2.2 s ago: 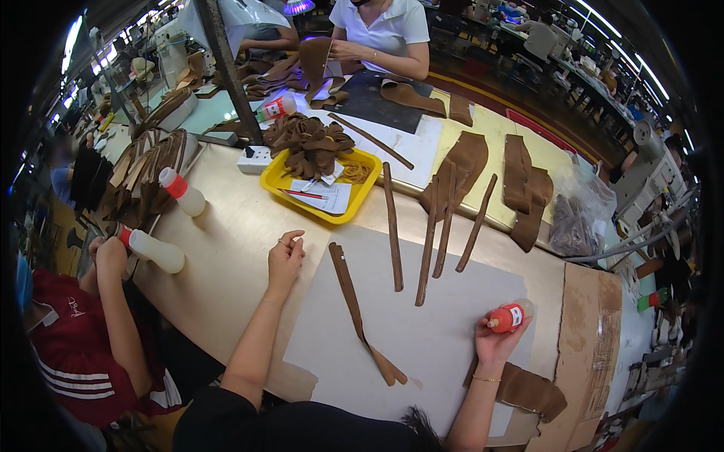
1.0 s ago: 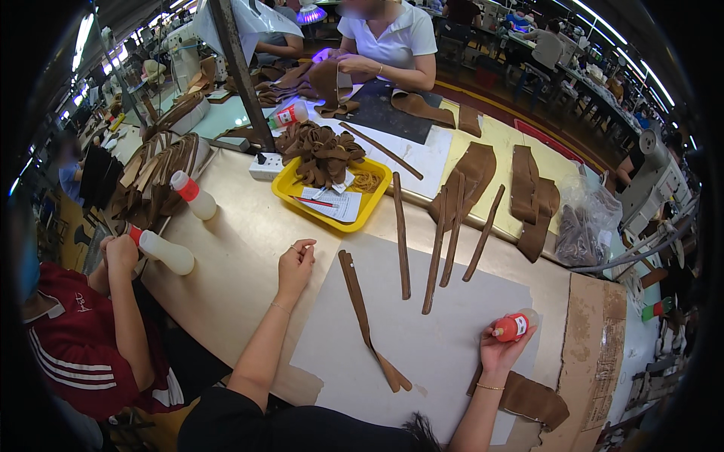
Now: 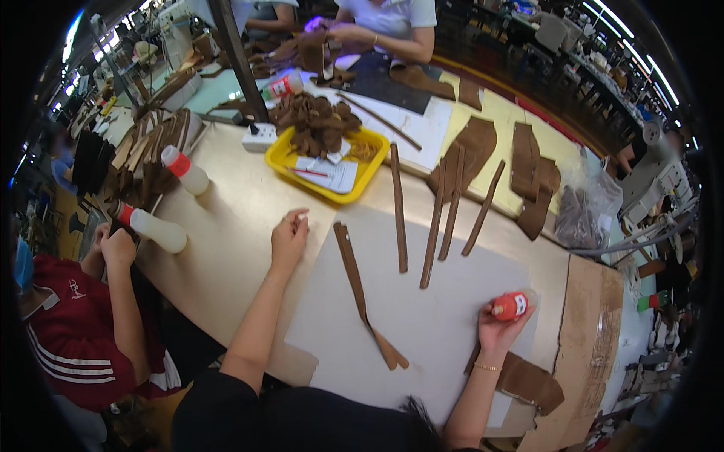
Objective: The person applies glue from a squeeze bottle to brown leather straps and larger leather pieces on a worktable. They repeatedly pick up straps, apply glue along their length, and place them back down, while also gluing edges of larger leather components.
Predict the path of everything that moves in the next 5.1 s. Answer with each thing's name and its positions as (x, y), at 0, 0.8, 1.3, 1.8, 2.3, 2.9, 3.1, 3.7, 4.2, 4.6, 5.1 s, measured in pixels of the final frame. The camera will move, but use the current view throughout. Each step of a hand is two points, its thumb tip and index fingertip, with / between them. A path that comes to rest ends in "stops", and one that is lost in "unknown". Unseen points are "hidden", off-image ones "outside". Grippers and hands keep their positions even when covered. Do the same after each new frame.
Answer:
red-capped glue squeeze bottle: (512, 305) (515, 303) (513, 303) (515, 304) (516, 303) (513, 304) (514, 305) (516, 304) (513, 303) (506, 308) (448, 302)
narrow brown leather strap: (362, 310) (361, 306) (356, 274) (286, 211) (311, 270) (308, 270) (307, 269) (309, 267) (303, 266) (337, 292) (374, 295)
narrow brown leather strap with white sticker: (358, 289) (358, 293) (353, 270) (285, 207) (322, 278) stops
left hand: (305, 220)/(308, 215) (345, 235)/(333, 228) (316, 207)/(313, 182) (315, 253)/(317, 247) (350, 299)/(350, 288) (291, 216)/(279, 209) (288, 219)/(281, 217) (275, 214)/(273, 211) (263, 219)/(266, 215) (343, 271)/(345, 254) (392, 301)/(394, 280)
right hand: (536, 309)/(514, 296) (538, 306)/(516, 291) (538, 307)/(516, 292) (538, 306)/(516, 292) (538, 306)/(516, 292) (537, 306)/(516, 292) (538, 307)/(515, 293) (538, 305)/(516, 291) (537, 306)/(515, 292) (533, 310)/(496, 295) (489, 294)/(430, 284)

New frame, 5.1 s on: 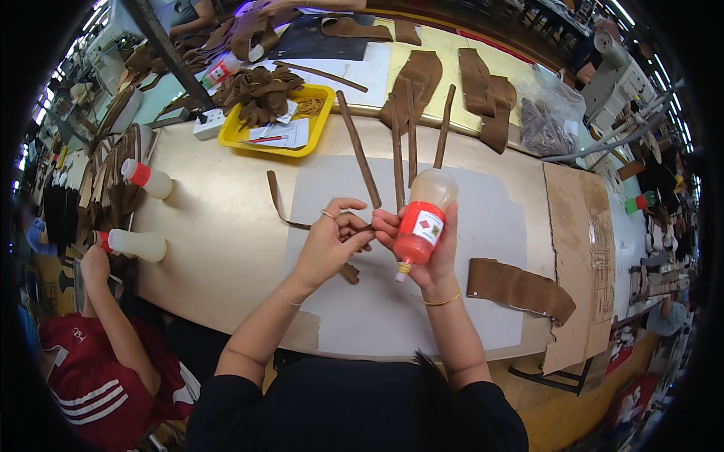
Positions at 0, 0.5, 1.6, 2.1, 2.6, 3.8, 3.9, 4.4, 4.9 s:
red-capped glue squeeze bottle: (424, 220) (512, 235) (476, 261) (476, 275) (476, 222) (333, 160) (342, 156) (341, 155) (353, 168)
narrow brown leather strap: (351, 234) (405, 249) (377, 241) (372, 237) (381, 254) stops
left hand: (369, 234)/(365, 213) (337, 276)/(340, 276) (342, 231)/(345, 213) (404, 307)/(419, 281) (383, 273)/(390, 249) (338, 229)/(334, 207) stops
right hand: (464, 204)/(401, 207) (542, 230)/(501, 220) (505, 259)/(462, 246) (509, 273)/(466, 258) (502, 226)/(469, 208) (319, 183)/(329, 165) (324, 178)/(335, 160) (323, 174)/(336, 159) (334, 187)/(349, 171)

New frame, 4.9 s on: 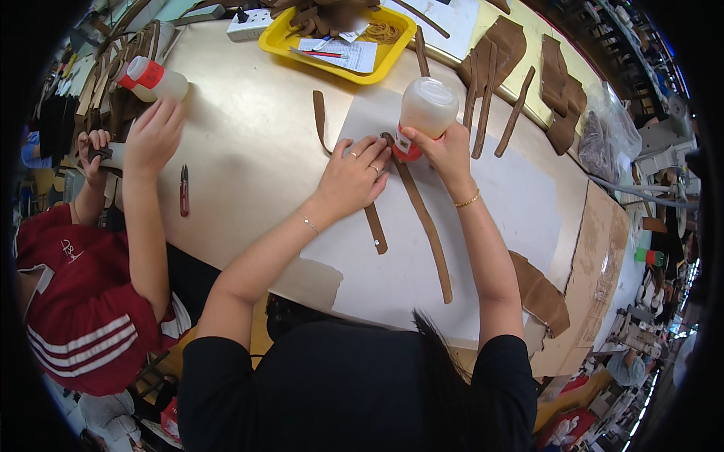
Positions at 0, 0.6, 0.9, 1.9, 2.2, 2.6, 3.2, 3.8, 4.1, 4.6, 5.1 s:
red-capped glue squeeze bottle: (425, 116) (452, 141) (443, 127) (439, 165) (448, 160) (444, 173) (464, 186) (463, 211) (472, 213) (469, 228) (483, 243)
left hand: (384, 175)/(386, 150) (384, 177)/(389, 153) (391, 196)/(399, 175) (389, 193)/(398, 173) (399, 228)/(410, 209) (400, 232)/(410, 212) (405, 252)/(420, 233) (407, 257)/(420, 238) (411, 275)/(428, 256) (412, 278)/(428, 259) (417, 291)/(434, 274)
right hand: (400, 131)/(416, 116) (431, 148)/(437, 138) (420, 139)/(430, 127) (420, 182)/(432, 161) (426, 178)/(436, 158) (421, 194)/(436, 170) (440, 204)/(449, 185) (439, 230)/(450, 208) (448, 231)/(457, 211) (444, 248)/(457, 224) (458, 259)/(467, 238)

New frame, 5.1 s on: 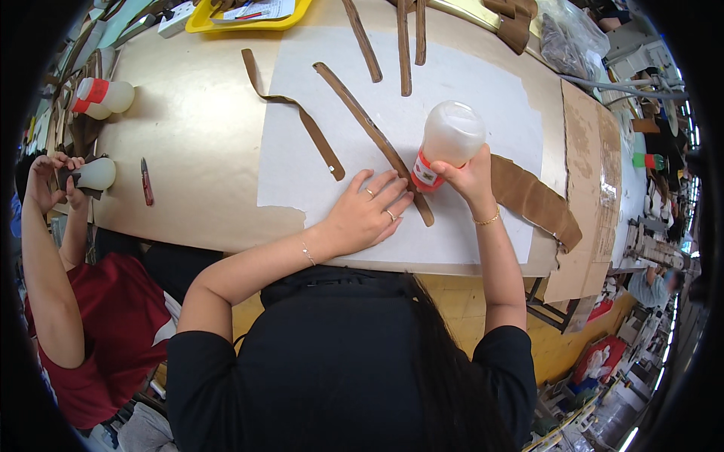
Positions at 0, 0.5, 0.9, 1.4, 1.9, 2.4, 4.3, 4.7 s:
red-capped glue squeeze bottle: (449, 144) (449, 162) (482, 179) (473, 189) (503, 203) (533, 169) (523, 172) (519, 172)
narrow brown leather strap: (379, 139) (379, 139) (379, 139) (379, 139) (379, 139) (378, 140) (455, 73) (459, 42)
left hand: (395, 219)/(408, 194) (396, 222)/(410, 203) (401, 232)/(417, 211) (401, 237)/(419, 215) (401, 230)/(417, 210) (325, 92)/(319, 72) (483, 12)/outside outside
right hand: (424, 165)/(431, 144) (425, 186)/(435, 160) (470, 196)/(470, 170) (452, 206)/(465, 176) (515, 215)/(498, 182) (558, 183)/(523, 154) (545, 184)/(519, 159) (537, 185)/(514, 159)

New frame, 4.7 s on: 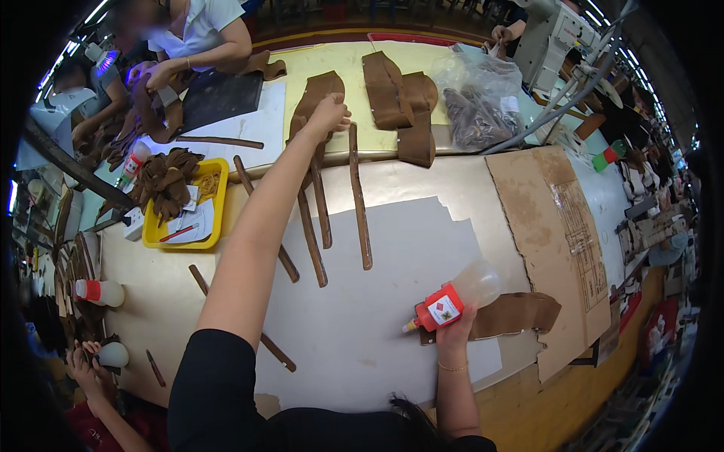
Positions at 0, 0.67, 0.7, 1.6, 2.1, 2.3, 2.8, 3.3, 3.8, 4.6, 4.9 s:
red-capped glue squeeze bottle: (457, 297) (471, 284) (471, 282) (377, 286) (456, 297) (443, 329) (450, 334) (432, 311) (411, 280) (248, 233) (243, 237)
narrow brown leather strap with white sticker: (265, 339) (241, 312) (242, 311) (266, 329) (332, 335) (328, 348) (311, 334) (289, 315) (302, 337) stops
left hand: (349, 110)/(343, 97) (201, 258)/(197, 252) (199, 264)/(195, 259) (283, 294)/(289, 280) (285, 354)/(288, 348) (270, 348)/(273, 342) (258, 294)/(258, 288) (329, 353)/(333, 331) (326, 369)/(333, 353) (277, 308)/(266, 285) (278, 307)/(266, 285)
right hand: (476, 305)/(453, 282) (488, 289)/(464, 270) (489, 287)/(465, 268) (419, 269)/(343, 261) (492, 279)/(430, 292) (475, 307)/(424, 329) (471, 321)/(434, 321) (458, 298)/(419, 298) (435, 272)/(396, 267) (234, 258)/(243, 236) (234, 264)/(241, 239)

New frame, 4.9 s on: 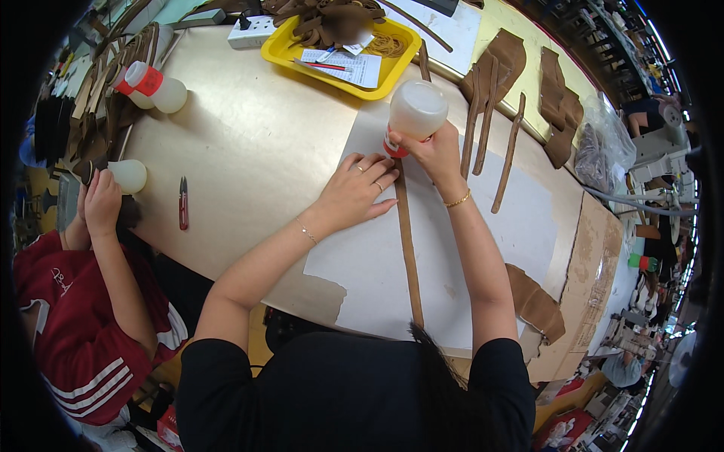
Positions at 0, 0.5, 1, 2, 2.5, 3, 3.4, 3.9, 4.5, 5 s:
red-capped glue squeeze bottle: (414, 116) (435, 118) (433, 130) (441, 146) (438, 173) (451, 182) (440, 194) (459, 204) (446, 214) (447, 252)
left hand: (391, 201)/(395, 174) (390, 201)/(395, 174) (389, 199)/(394, 175) (384, 206)/(392, 196) (385, 205)/(393, 194) (385, 242)/(397, 228) (384, 252)/(397, 238) (388, 276)/(401, 260) stops
right hand: (390, 135)/(404, 116) (410, 127)/(425, 115) (410, 137)/(422, 129) (420, 153)/(429, 144) (417, 183)/(427, 171) (432, 191)/(435, 179) (417, 207)/(428, 192) (442, 214)/(444, 197) (421, 230)/(431, 210) (433, 267)/(437, 244)

